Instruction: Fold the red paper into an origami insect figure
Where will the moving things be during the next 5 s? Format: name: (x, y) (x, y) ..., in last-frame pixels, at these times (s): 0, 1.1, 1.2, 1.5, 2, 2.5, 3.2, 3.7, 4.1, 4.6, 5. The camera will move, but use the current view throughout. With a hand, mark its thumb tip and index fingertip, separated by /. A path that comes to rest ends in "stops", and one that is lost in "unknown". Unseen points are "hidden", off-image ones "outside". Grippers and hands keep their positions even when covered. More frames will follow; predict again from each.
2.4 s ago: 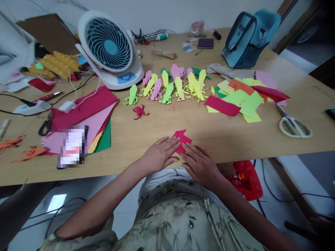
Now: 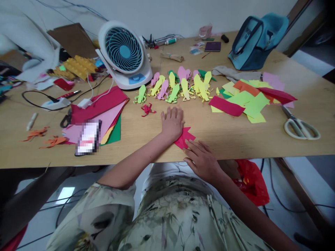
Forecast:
red origami paper: (185, 138) (185, 140) (185, 141) (184, 139) (185, 140) (189, 142) (183, 147) (184, 124) (184, 128) (184, 123) (187, 115)
left hand: (183, 121)/(182, 109) (192, 116)/(185, 104) (191, 115)/(185, 103) (186, 112)/(180, 102) (189, 119)/(187, 107) (196, 128)/(197, 114) (181, 118)/(183, 111) (186, 120)/(180, 122) (184, 118)/(181, 123) (178, 111)/(175, 118) (185, 117)/(180, 121)
right hand: (186, 157)/(183, 151) (186, 157)/(184, 151) (186, 157)/(183, 151) (185, 157)/(183, 151) (186, 157)/(183, 150) (191, 154)/(186, 150) (184, 140)/(185, 134) (186, 115)/(188, 118) (184, 118)/(186, 123) (188, 112)/(192, 119) (191, 107)/(194, 113)

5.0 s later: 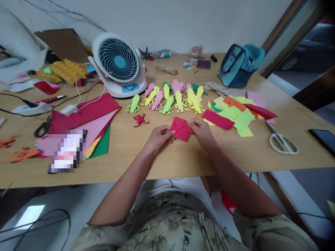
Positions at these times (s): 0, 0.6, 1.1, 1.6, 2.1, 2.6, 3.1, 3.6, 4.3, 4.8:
red origami paper: (181, 129) (177, 136) (179, 146) (179, 144) (178, 144) (178, 145) (178, 145) (179, 144) (181, 145) (182, 145)
left hand: (179, 132)/(174, 134) (175, 137)/(172, 140) (174, 155)/(177, 153) (174, 152)/(173, 152) (171, 150)/(171, 152) (168, 144)/(170, 148) (173, 144)/(176, 149) (175, 148)/(175, 150) (175, 148)/(179, 151) (175, 147)/(180, 151)
right hand: (185, 121)/(188, 127) (184, 140)/(182, 141) (186, 153)/(185, 155) (186, 152)/(185, 153) (184, 149)/(186, 152) (184, 149)/(187, 151) (185, 149)/(187, 151) (184, 149)/(187, 151) (186, 148)/(185, 147) (190, 148)/(185, 150)

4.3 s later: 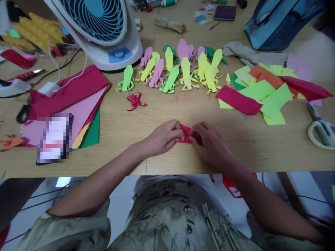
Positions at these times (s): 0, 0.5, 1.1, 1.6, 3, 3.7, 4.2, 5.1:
left hand: (178, 139)/(183, 142) (178, 138)/(185, 142) (175, 135)/(179, 138) (175, 136)/(178, 136) (179, 138)/(179, 134) (179, 138)/(179, 134) (181, 138)/(179, 134) (175, 139)/(180, 136)
right hand: (192, 138)/(191, 137) (198, 140)/(191, 141) (196, 148)/(186, 142) (188, 154)/(181, 142) (185, 153)/(182, 138) (185, 152)/(183, 139) (194, 159)/(190, 145) (189, 156)/(188, 140)

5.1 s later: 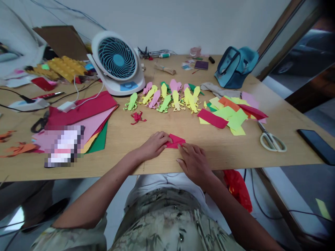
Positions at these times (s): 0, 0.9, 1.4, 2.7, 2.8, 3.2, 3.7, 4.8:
red origami paper: (176, 142) (179, 141) (179, 143) (175, 135) (175, 137) (176, 137) stops
left hand: (168, 145)/(172, 144) (177, 142)/(173, 142) (178, 143)/(174, 142) (173, 132)/(169, 133) (174, 133)/(170, 134) (171, 132)/(170, 131) (173, 132)/(170, 134) (172, 131)/(172, 133)
right hand: (179, 159)/(178, 147) (177, 156)/(177, 145) (184, 160)/(180, 152) (172, 133)/(176, 130) (172, 133)/(176, 130) (174, 134)/(175, 132) (176, 134)/(176, 131) (180, 131)/(181, 134)

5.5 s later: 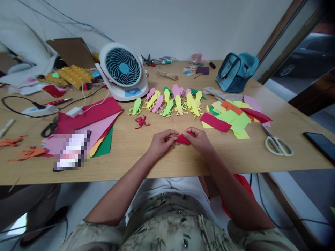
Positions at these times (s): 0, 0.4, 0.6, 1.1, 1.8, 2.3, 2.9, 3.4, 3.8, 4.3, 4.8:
red origami paper: (183, 140) (183, 142) (183, 142) (185, 139) (184, 136) (187, 130) (188, 130) (188, 129) (188, 130) (182, 135) (178, 134)
left hand: (180, 138)/(179, 135) (180, 140)/(179, 144) (179, 140)/(177, 144) (181, 141)/(178, 146) (181, 142)/(179, 144) (182, 139)/(179, 143) (185, 144)/(179, 151) (184, 142)/(178, 146) (184, 145)/(178, 148) (180, 139)/(176, 141) (178, 134)/(172, 137)
right hand: (182, 133)/(184, 137) (182, 135)/(182, 140) (180, 136)/(181, 140) (182, 133)/(184, 137) (182, 134)/(185, 136) (181, 131)/(187, 139) (183, 130)/(190, 139) (184, 129)/(190, 137) (183, 131)/(188, 138) (179, 137)/(184, 142) (174, 144)/(177, 150)

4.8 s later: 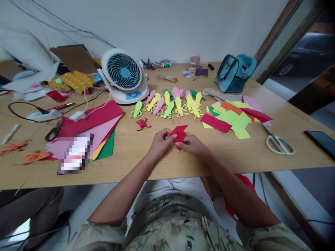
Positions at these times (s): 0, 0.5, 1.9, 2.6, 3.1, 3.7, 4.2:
red origami paper: (179, 135) (175, 135) (175, 138) (177, 141) (178, 141) (180, 155) (181, 156)
left hand: (179, 135)/(173, 138) (180, 137)/(177, 138) (180, 137)/(178, 138) (178, 136)/(178, 144) (179, 139)/(176, 144) (177, 152)/(180, 152) (181, 157)/(182, 156)
right hand: (175, 145)/(179, 150) (175, 146)/(176, 151) (179, 139)/(179, 137) (180, 138)/(182, 137) (178, 141)/(179, 136) (188, 152)/(183, 152) (189, 155)/(184, 153)

